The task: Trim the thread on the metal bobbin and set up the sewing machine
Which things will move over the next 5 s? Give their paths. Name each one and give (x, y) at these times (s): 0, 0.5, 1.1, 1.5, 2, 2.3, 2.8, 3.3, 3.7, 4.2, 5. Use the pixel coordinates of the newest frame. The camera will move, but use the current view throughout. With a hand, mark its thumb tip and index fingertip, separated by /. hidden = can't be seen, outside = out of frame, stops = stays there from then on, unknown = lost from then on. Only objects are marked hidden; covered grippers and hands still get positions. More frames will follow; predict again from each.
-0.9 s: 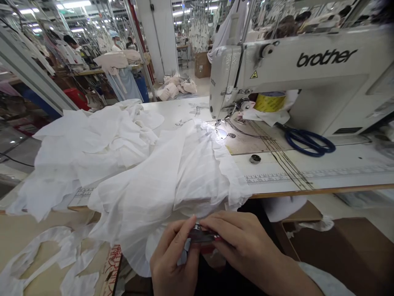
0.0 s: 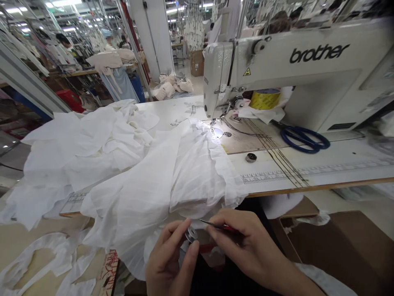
red-handled thread snips: (223, 229) (208, 224) (214, 227) (214, 228) (228, 212) (219, 217) (238, 226) (327, 157) hidden (227, 210) (185, 235)
nearly empty metal bobbin: (190, 236) (192, 234) (197, 233) (187, 229) (189, 223) (193, 232) (198, 244) (203, 256) (203, 244) (199, 250) (172, 242)
left hand: (196, 239)/(191, 222) (193, 236)/(193, 216) (197, 240)/(194, 222) (191, 236)/(183, 220) (193, 232)/(184, 218) (201, 235)/(206, 216) (199, 224)/(217, 231) (197, 229)/(209, 246) (200, 226)/(213, 234) (197, 243)/(201, 237) (167, 236)/(170, 233)
right hand: (209, 228)/(210, 244) (195, 230)/(192, 227) (203, 224)/(203, 237) (207, 228)/(210, 243) (215, 210)/(211, 227) (201, 224)/(200, 250) (213, 234)/(220, 278) (274, 146)/(285, 189) (278, 135)/(278, 178) unknown

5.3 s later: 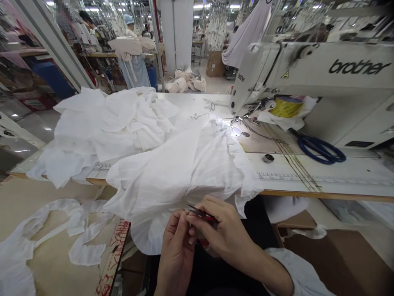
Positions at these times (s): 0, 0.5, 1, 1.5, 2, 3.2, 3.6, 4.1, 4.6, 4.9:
red-handled thread snips: (204, 215) (212, 212) (218, 212) (285, 195) (233, 197) (198, 98) (224, 164) (198, 196) (170, 230) (191, 226)
nearly empty metal bobbin: (187, 215) (193, 225) (199, 222) (176, 213) (184, 215) (190, 217) (196, 228) (174, 239) (174, 233) (174, 229)
left hand: (186, 215)/(187, 216) (201, 228)/(194, 226) (200, 227)/(200, 217) (176, 216)/(172, 208) (189, 221)/(181, 209) (195, 223)/(186, 214) (200, 230)/(195, 219) (173, 240)/(175, 232) (163, 238)/(170, 224) (174, 235)/(167, 223)
right hand: (189, 212)/(195, 227) (193, 216)/(201, 227) (203, 213)/(208, 222) (248, 193)/(258, 211) (205, 203)/(212, 211) (189, 103)/(191, 107) (205, 172)/(210, 184) unknown

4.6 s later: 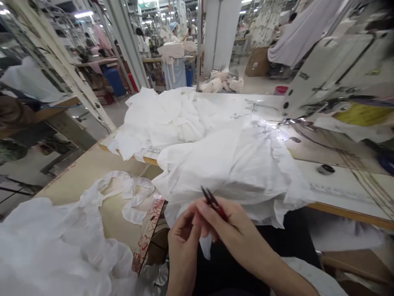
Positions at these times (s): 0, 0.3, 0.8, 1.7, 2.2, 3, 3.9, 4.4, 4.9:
red-handled thread snips: (215, 206) (230, 212) (230, 212) (233, 211) (233, 211) (235, 212) (236, 211) (241, 215) (271, 196)
nearly empty metal bobbin: (210, 215) (211, 211) (211, 206) (214, 204) (217, 204) (215, 204) (216, 204) (220, 205) (237, 223)
left hand: (200, 216)/(203, 208) (212, 215)/(204, 205) (209, 206)/(207, 198) (211, 203)/(210, 197) (217, 205)/(214, 200) (216, 206)/(215, 202) (216, 206)/(213, 202) (222, 207)/(221, 202) (233, 216)/(230, 216)
right hand: (196, 202)/(196, 223) (234, 212)/(223, 208) (231, 218)/(223, 205) (235, 214)/(229, 206) (233, 214)/(227, 205) (235, 215)/(230, 206) (235, 213)/(230, 204) (235, 217)/(235, 209) (258, 198)/(262, 189)

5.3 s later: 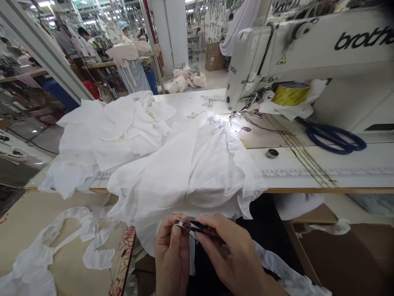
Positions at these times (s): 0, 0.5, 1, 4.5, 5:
red-handled thread snips: (204, 229) (212, 223) (216, 233) (302, 100) (302, 100)
nearly empty metal bobbin: (180, 223) (189, 226) (191, 226) outside outside
left hand: (178, 225)/(178, 220) (188, 228)/(185, 222) (188, 229)/(185, 221) unknown
right hand: (201, 235)/(195, 226) (209, 227)/(204, 218) (204, 229)/(197, 228) outside outside

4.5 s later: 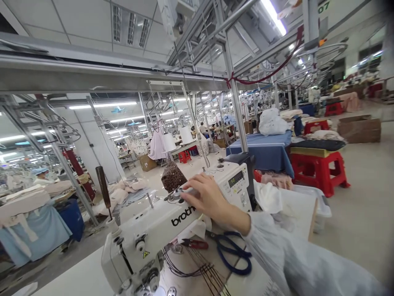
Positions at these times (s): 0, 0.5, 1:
right hand: (183, 194)/(185, 193) (184, 164)/(184, 171) (194, 159)/(190, 163)

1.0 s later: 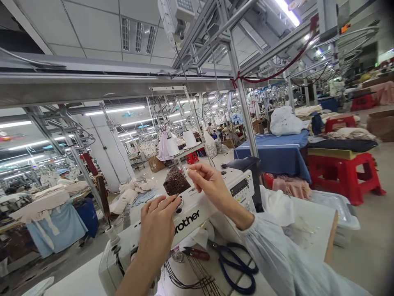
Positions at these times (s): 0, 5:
right hand: (188, 172)/(187, 173) (161, 254)/(167, 249)

